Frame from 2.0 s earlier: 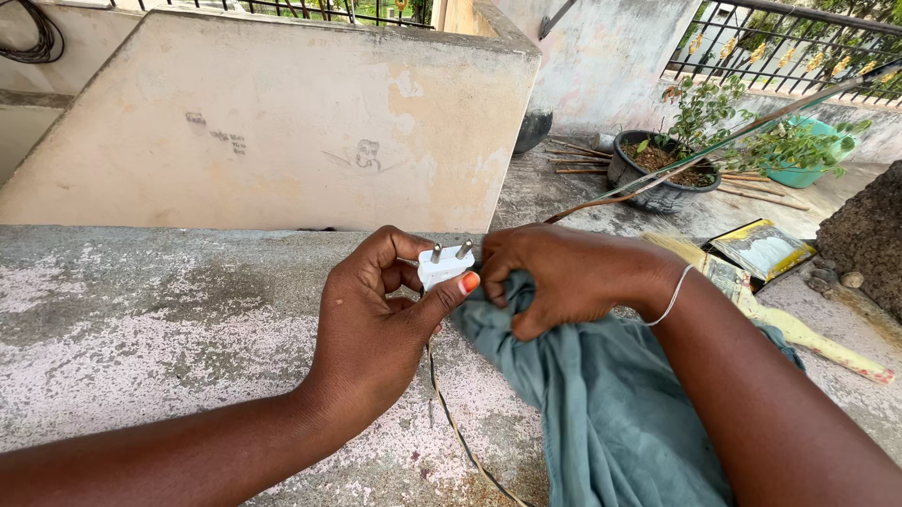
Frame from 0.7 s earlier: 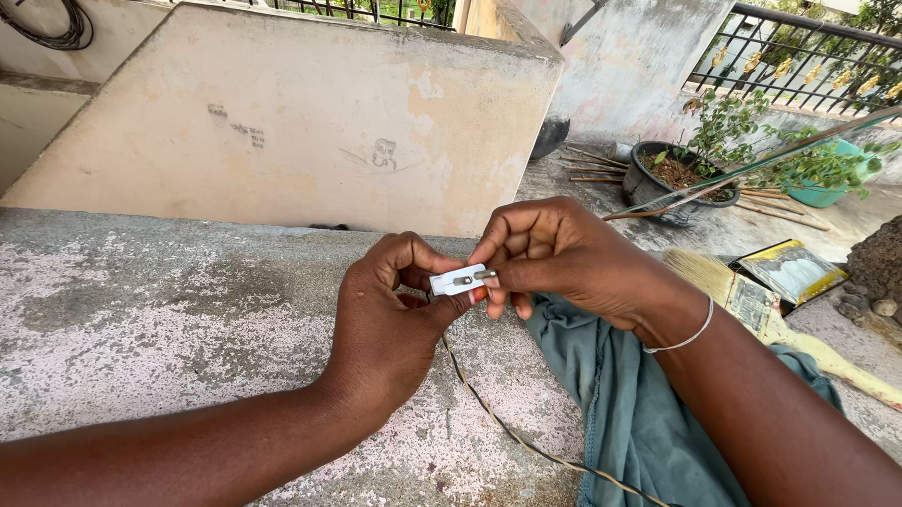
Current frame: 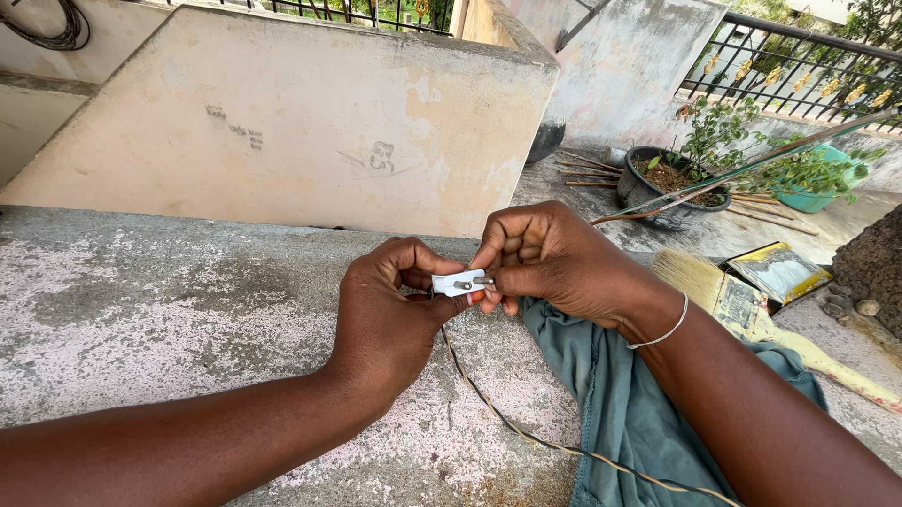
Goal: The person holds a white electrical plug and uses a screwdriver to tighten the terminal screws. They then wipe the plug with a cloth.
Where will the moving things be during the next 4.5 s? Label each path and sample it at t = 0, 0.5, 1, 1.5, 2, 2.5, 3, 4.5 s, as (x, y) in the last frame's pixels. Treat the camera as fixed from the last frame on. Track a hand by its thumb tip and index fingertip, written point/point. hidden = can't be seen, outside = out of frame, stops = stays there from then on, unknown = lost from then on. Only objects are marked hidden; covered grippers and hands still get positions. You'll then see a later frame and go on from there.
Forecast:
white two-pin plug with twisted wire: (459, 283) (460, 282) (457, 282) (492, 257) (512, 277) (512, 279) (512, 280) (490, 264)
left hand: (465, 301)/(458, 281) (470, 293)/(460, 278) (481, 294)/(450, 281) (489, 291)/(481, 270) (502, 308)/(502, 274) (496, 306)/(495, 288) (502, 311)/(504, 274) (478, 275)/(486, 223)
right hand: (486, 277)/(480, 275) (484, 271)/(477, 272) (480, 297)/(464, 266) (506, 255)/(476, 236) (521, 298)/(495, 255) (525, 301)/(497, 257) (523, 300)/(495, 250) (500, 261)/(476, 238)

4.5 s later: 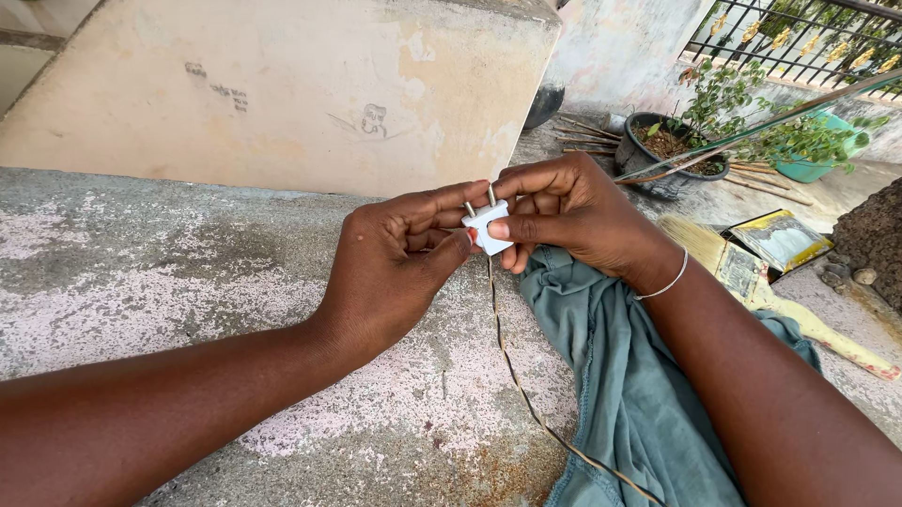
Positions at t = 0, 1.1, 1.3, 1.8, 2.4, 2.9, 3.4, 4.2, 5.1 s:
left hand: (476, 239)/(485, 184) (466, 228)/(473, 197) (466, 231)/(475, 199) (458, 235)/(466, 208) (453, 235)/(468, 206) (447, 243)/(466, 201) (455, 232)/(466, 202) (452, 234)/(462, 199) (452, 229)/(467, 206)
right hand: (499, 226)/(474, 202) (490, 232)/(488, 207) (491, 233)/(488, 208) (485, 239)/(481, 212) stops

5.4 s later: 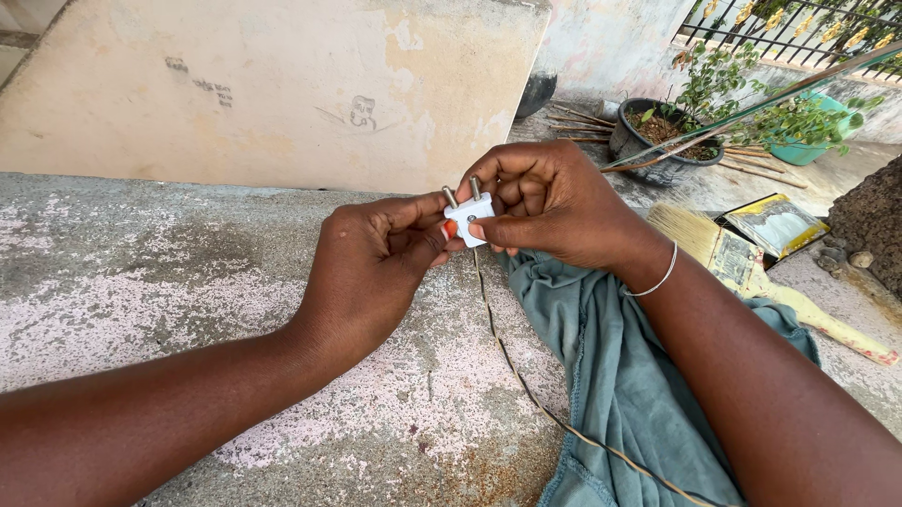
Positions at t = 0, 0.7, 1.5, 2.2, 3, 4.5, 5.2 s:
white two-pin plug with twisted wire: (471, 221) (476, 232) (476, 233) (476, 236) (485, 229) (477, 234) (471, 241)
left hand: (449, 236)/(457, 211) (455, 253)/(458, 231) (454, 252)/(464, 227) (454, 253)/(462, 234) (459, 244)/(470, 187) (466, 251)/(484, 215) (466, 259)/(481, 229)
right hand: (475, 230)/(461, 201) (479, 238)/(461, 216) (481, 238)/(464, 215) (480, 242)/(464, 218) (493, 231)/(488, 205) (506, 245)/(470, 203) (500, 250)/(464, 216)

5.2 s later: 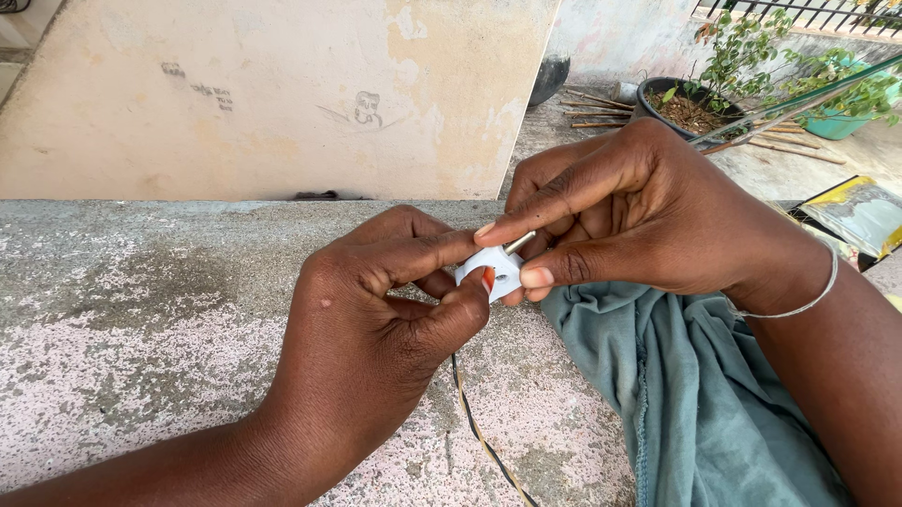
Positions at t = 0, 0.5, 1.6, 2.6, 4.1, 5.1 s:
white two-pin plug with twisted wire: (493, 273) (488, 270) (484, 269) (473, 273) stops
left hand: (487, 295)/(505, 255) (487, 287)/(504, 250) (477, 286)/(491, 254) (461, 295)/(475, 258) (471, 288)/(483, 256) (467, 294)/(483, 250)
right hand: (533, 285)/(483, 242) (528, 280)/(481, 233) (521, 279)/(476, 236) stops

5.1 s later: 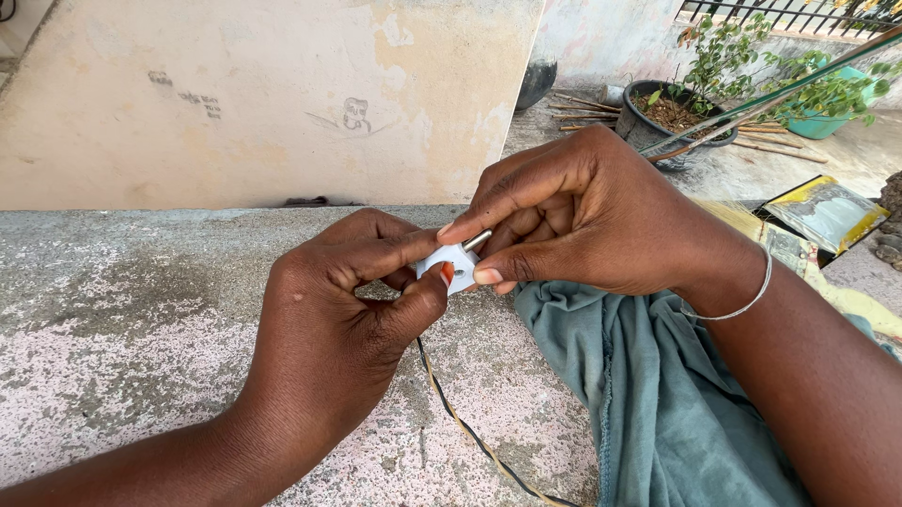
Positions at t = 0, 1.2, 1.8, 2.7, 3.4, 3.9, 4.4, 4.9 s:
white two-pin plug with twisted wire: (450, 268) (448, 272) (448, 279) (448, 276) (446, 278) (444, 272) (453, 257) (458, 244)
left hand: (444, 291)/(460, 248) (442, 290)/(452, 266) (441, 294)/(448, 282) (449, 289)/(452, 276) (451, 292)/(452, 281) (439, 288)/(451, 262) (397, 226)/(443, 240) (444, 253)/(432, 164)
right hand: (488, 273)/(450, 235) (484, 279)/(445, 242) (484, 286)/(440, 244) (483, 281)/(444, 242) (484, 285)/(441, 244) (482, 277)/(442, 237) (484, 255)/(443, 205) (481, 226)/(447, 166)

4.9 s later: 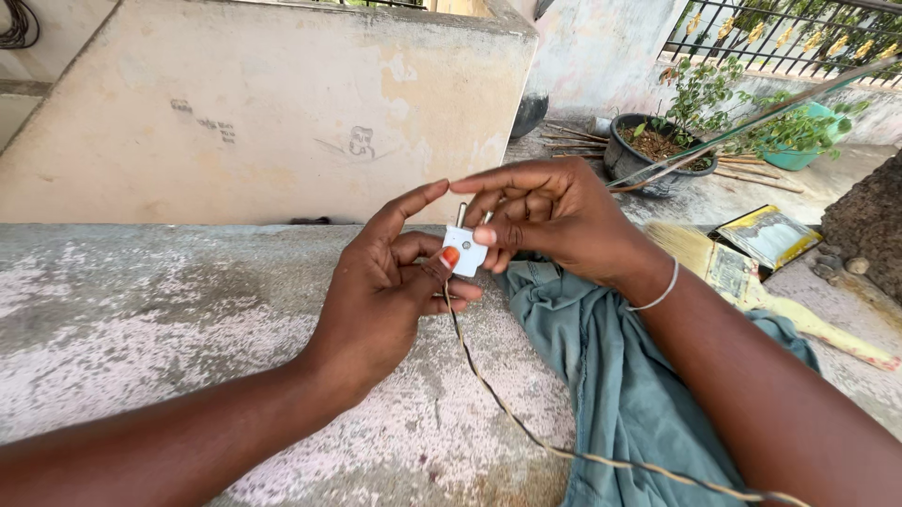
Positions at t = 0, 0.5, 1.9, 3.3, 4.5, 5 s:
white two-pin plug with twisted wire: (464, 249) (396, 215) (413, 295) (440, 362) (459, 391) (463, 349)
left hand: (454, 255)/(442, 186) (387, 229)/(384, 163) (463, 285)/(468, 256) (501, 366)/(526, 343) (510, 417)/(518, 398) (489, 340)/(506, 315)
right hand: (482, 234)/(455, 188) (443, 315)/(454, 309) (514, 288)/(515, 281) (571, 401)/(591, 332) (563, 431)/(567, 407) (584, 310)/(576, 307)

